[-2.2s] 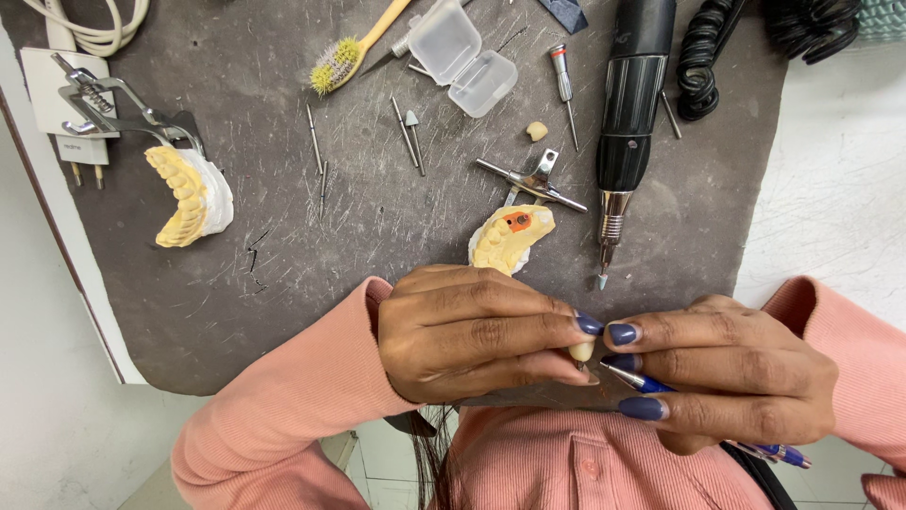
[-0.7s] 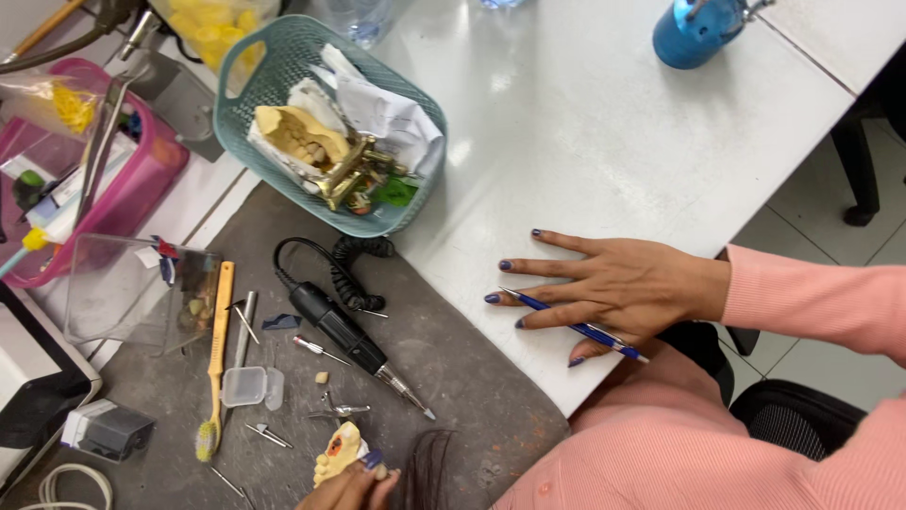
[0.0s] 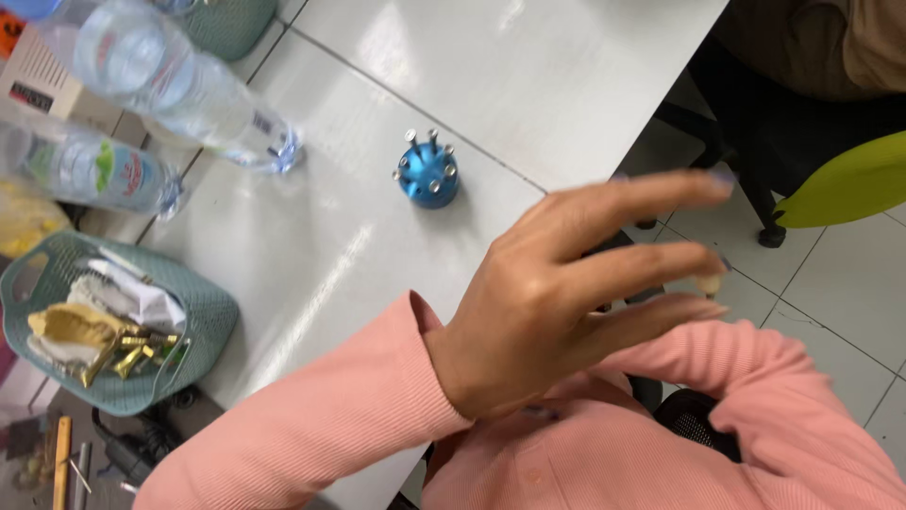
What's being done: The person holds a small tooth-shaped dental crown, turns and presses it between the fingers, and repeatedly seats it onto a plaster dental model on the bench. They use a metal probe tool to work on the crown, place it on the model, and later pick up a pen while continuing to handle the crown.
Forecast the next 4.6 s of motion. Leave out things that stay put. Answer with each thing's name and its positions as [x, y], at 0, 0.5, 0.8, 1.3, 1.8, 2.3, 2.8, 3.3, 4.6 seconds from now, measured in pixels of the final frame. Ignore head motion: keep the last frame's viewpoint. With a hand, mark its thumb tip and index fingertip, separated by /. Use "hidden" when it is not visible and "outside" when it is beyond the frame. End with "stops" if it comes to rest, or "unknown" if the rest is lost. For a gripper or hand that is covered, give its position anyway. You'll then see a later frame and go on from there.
ivory dental crown on metal post: [709, 282] [638, 218] [600, 241] [646, 134] [674, 8] outside [654, 31] [662, 32] [682, 26]
blue pen with metal tip: [561, 186] outside [639, 30] [733, 38] [758, 12] outside [788, 19] [789, 27] [749, 47]
left hand: [712, 307]/[713, 262] [646, 233]/[642, 212] [603, 252]/[601, 232] [641, 147]/[638, 132] [674, 18]/outside [651, 11]/outside [652, 46]/[657, 17] [660, 45]/[662, 16] [683, 49]/[684, 10]
right hand: [445, 387]/[422, 363] outside [640, 38]/outside [716, 3]/outside outside outside [750, 11]/[736, 7] [757, 23]/[743, 13] [678, 50]/[725, 22]

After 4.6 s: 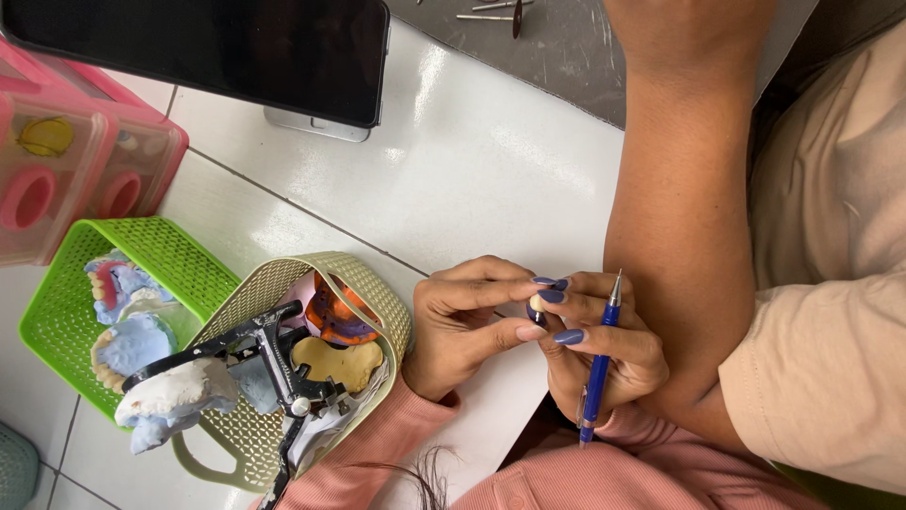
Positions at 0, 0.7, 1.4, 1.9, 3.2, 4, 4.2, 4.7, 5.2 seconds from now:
ivory dental crown on metal post: [537, 303] [540, 290] [531, 288] [529, 288] hidden hidden hidden outside outside
blue pen with metal tip: [602, 360] [639, 371] [650, 362] [651, 359] outside outside outside outside outside
left hand: [538, 332]/[538, 288] [536, 304]/[540, 275] [531, 299]/[531, 271] [531, 301]/[530, 271] outside outside outside outside outside
right hand: [536, 325]/[575, 328] [613, 349]/[619, 318] [607, 337]/[606, 316] [605, 333]/[605, 315] [575, 503]/[555, 475] [442, 447]/[406, 479] [406, 471]/[362, 503] outside outside

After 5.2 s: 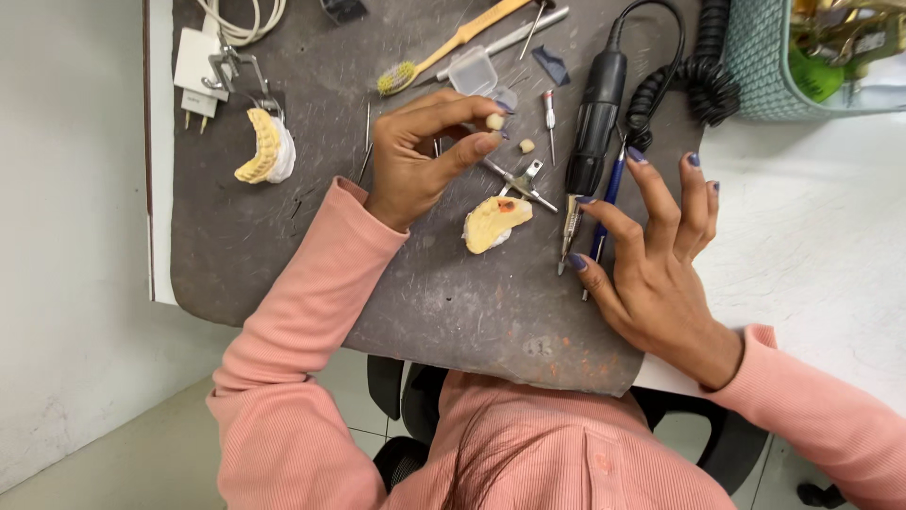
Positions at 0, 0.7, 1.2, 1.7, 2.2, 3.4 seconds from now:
ivory dental crown on metal post: [494, 122] [503, 208] [463, 230] [508, 253] [507, 251] [522, 264]
left hand: [488, 146]/[491, 118] [504, 224]/[508, 188] [466, 240]/[464, 211] [511, 265]/[504, 235] [512, 263]/[504, 236] [528, 280]/[520, 246]
right hand: [576, 260]/[590, 210] [539, 178]/[544, 156] [554, 222]/[542, 199] [549, 246]/[534, 227] [533, 245]/[527, 225] [546, 262]/[536, 238]

